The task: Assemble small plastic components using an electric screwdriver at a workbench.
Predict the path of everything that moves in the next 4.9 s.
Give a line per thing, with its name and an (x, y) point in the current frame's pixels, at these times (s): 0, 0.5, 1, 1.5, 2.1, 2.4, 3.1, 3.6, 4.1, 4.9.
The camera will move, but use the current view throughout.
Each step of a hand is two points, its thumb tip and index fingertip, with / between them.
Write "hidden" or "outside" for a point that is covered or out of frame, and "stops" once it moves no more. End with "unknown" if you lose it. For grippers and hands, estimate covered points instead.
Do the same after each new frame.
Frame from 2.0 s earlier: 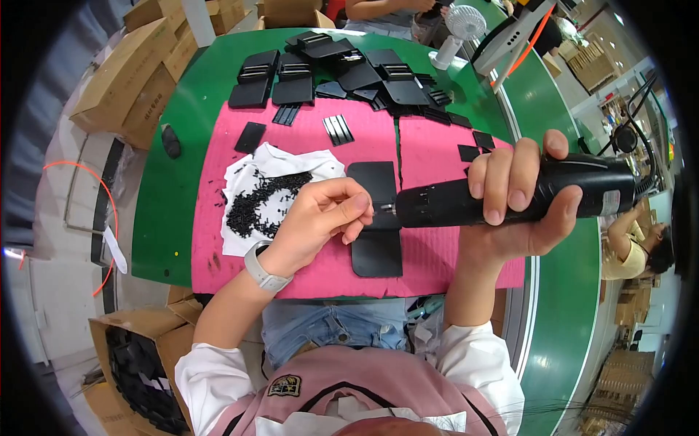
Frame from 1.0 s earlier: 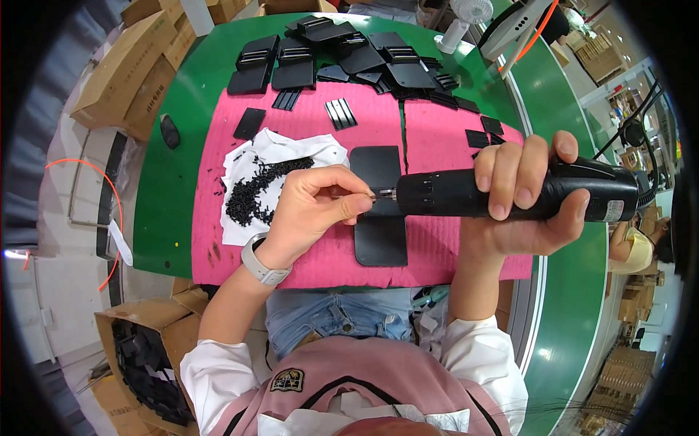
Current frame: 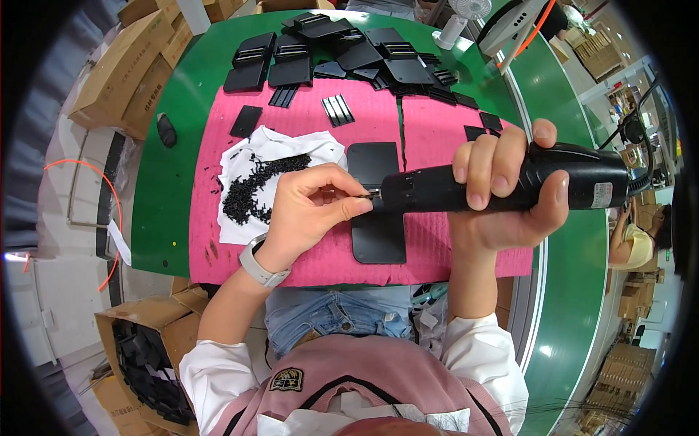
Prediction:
black electric screwdriver: (505, 185) (513, 149) (504, 153) (495, 156) (516, 184) (508, 183) (482, 161) (452, 132) (444, 133) (520, 154)
left hand: (368, 206)/(363, 197) (363, 199)/(352, 197) (366, 205)/(352, 204) (370, 203)/(363, 198) (371, 195)/(371, 193) (371, 199)/(375, 199) (382, 221)/(369, 184) (378, 216)/(370, 188) (378, 220)/(372, 194) (373, 218)/(375, 182)
right hand: (570, 182)/(547, 121) (500, 142)/(492, 106) (450, 163)/(458, 132) (419, 163)/(441, 137) (574, 189)/(551, 142) (563, 182)/(541, 139) (455, 159)/(449, 117) (379, 153)/(398, 129) (367, 169)/(383, 142) (499, 153)/(492, 108)

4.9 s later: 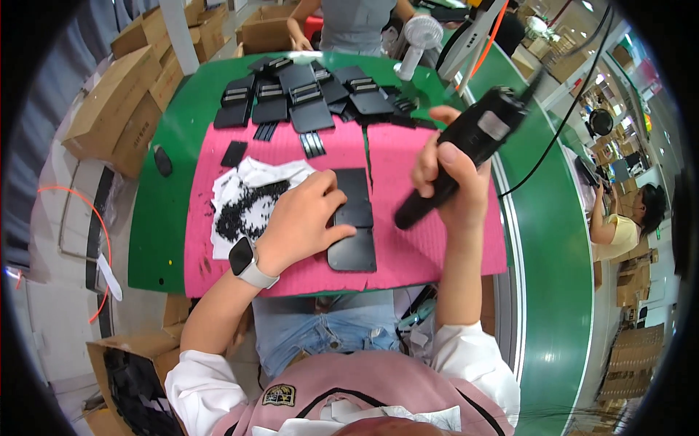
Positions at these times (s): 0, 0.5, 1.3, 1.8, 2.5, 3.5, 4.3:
black electric screwdriver: (461, 156) (463, 191) (466, 186) stops
black hinged plastic stand: (351, 220) (350, 214) (272, 233) hidden hidden hidden hidden
black hinged plastic stand: (305, 97) (305, 97) (305, 97) (305, 97) (297, 121) (280, 167) (296, 183)
small black plastic cover: hidden hidden hidden hidden hidden (327, 112) (297, 177)
left hand: (347, 233)/(347, 201) (352, 244)/(367, 218) (260, 202)/(265, 198) (105, 391)/(110, 382) (169, 198)/(191, 181) (264, 153)/(282, 155) (291, 169)/(302, 164)
right hand: (438, 156)/(432, 123) (468, 185)/(488, 163) (382, 227)/(330, 238) (328, 172)/(327, 153) (293, 150)/(318, 106) (334, 131)/(333, 118) (317, 191)/(309, 171)

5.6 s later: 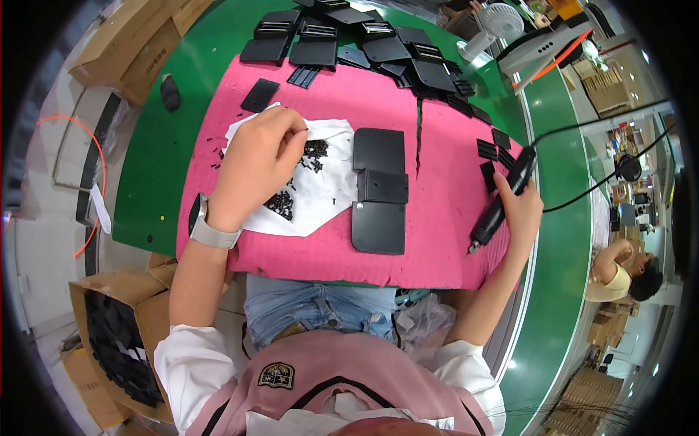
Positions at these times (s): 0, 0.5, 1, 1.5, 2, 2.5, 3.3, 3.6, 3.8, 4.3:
black electric screwdriver: (505, 196) (527, 134) (554, 123) (534, 132) (523, 143) (525, 130) (494, 125) (490, 125) (484, 119) (483, 121)
left hand: (303, 135)/(298, 135) (359, 148)/(361, 155) (374, 156)/(378, 159) (369, 158)/(377, 158) (367, 161)/(373, 157) (376, 170)/(364, 152) (367, 185)/(357, 166) (365, 184)/(355, 165) (362, 184)/(353, 166) (363, 187)/(355, 172)
right hand: (499, 175)/(524, 180) (560, 125)/(520, 81) (602, 126)/(565, 54) (597, 145)/(558, 81) (595, 165)/(564, 103) (568, 138)/(516, 83) (433, 160)/(423, 121) (420, 164)/(417, 126) (410, 167)/(411, 129) (407, 181)/(396, 127)

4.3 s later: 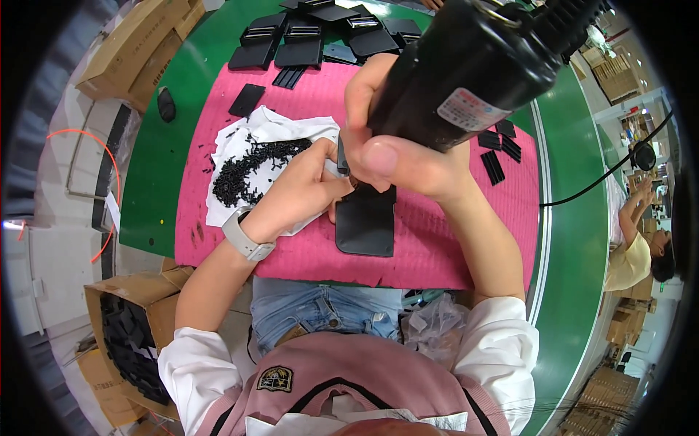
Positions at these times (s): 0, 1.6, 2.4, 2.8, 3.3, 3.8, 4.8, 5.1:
black electric screwdriver: (442, 93) (484, 99) (513, 103) (507, 104) (510, 111) (516, 122) (483, 149) (520, 172)
black hinged plastic stand: (367, 193) (369, 189) (369, 189) (369, 189) (370, 188) (373, 188) (374, 188) (204, 188)
left hand: (352, 183)/(344, 169) (344, 155)/(362, 154) (345, 152)/(352, 155) (340, 149)/(352, 162) (384, 217)/(379, 166) (370, 205)/(377, 169) (381, 205)/(385, 169) (213, 195)/(184, 173)
right hand: (351, 168)/(348, 114) (569, 127)/(502, 61) (581, 116)/(521, 53) (578, 119)/(511, 57) (544, 108)/(495, 80) (492, 142)/(467, 108) (533, 154)/(504, 118) (593, 170)/(570, 134)

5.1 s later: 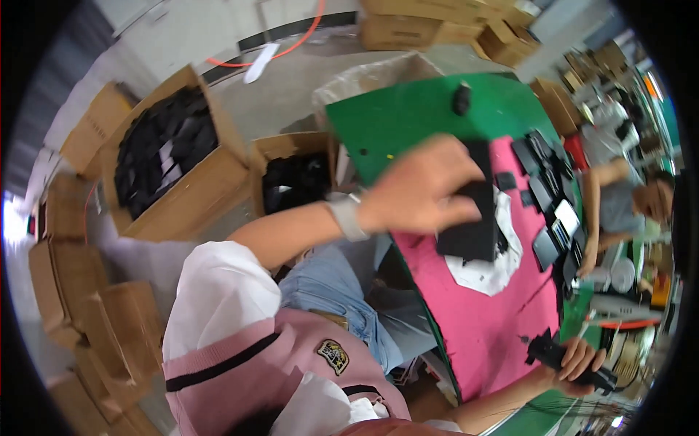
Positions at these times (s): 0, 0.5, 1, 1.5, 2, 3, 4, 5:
black electric screwdriver: (570, 363) (563, 354) (547, 363) (547, 366) (547, 366) (547, 366) (547, 366) (540, 363)
black hinged plastic stand: (556, 233) (556, 233) (556, 233) (560, 228) (527, 300) (520, 308) stops
small black plastic cover: hidden hidden hidden hidden (551, 327) (512, 327) (523, 312) (525, 309)
left hand: (470, 214)/(475, 181) (152, 116)/(153, 108) (438, 91)/(443, 86) (542, 245)/(561, 208) (504, 310)/(535, 283) (503, 311)/(524, 289) (506, 304)/(521, 293) (475, 220)/(481, 213)
right hand: (589, 387)/(594, 366) (588, 376)/(586, 351) (557, 348)/(555, 349) (552, 342)/(575, 333) (548, 333)/(554, 332) (534, 316)/(537, 309) (527, 319)/(532, 314) (561, 366)/(563, 374)

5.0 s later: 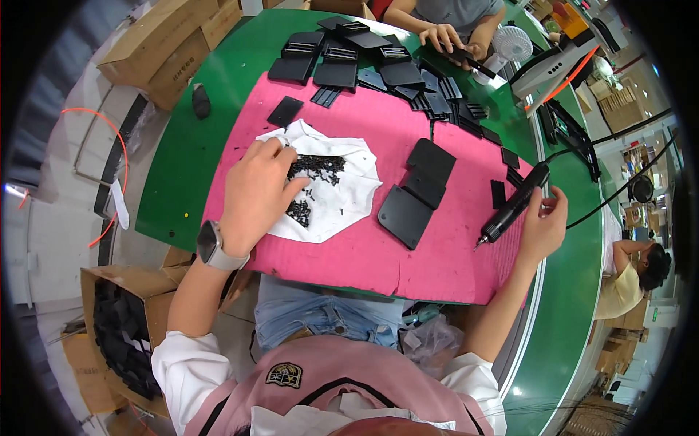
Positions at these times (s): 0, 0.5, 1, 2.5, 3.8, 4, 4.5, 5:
black electric screwdriver: (516, 203) (508, 191) (557, 152) (555, 158) (524, 141) (521, 139) (505, 127) (546, 152)
left hand: (291, 174)/(288, 165) (293, 157)/(290, 156) (360, 144)/(361, 150) (401, 184)/(398, 157) (403, 189)/(398, 172) (402, 191)/(396, 174) (402, 187)/(393, 164) (402, 168)/(398, 161)
right hand: (539, 186)/(551, 190) (507, 174)/(514, 179) (568, 150)/(541, 101) (568, 147)/(541, 109) (501, 125)/(491, 102) (474, 131)/(475, 118) (455, 132)/(457, 118) (577, 139)/(549, 112)

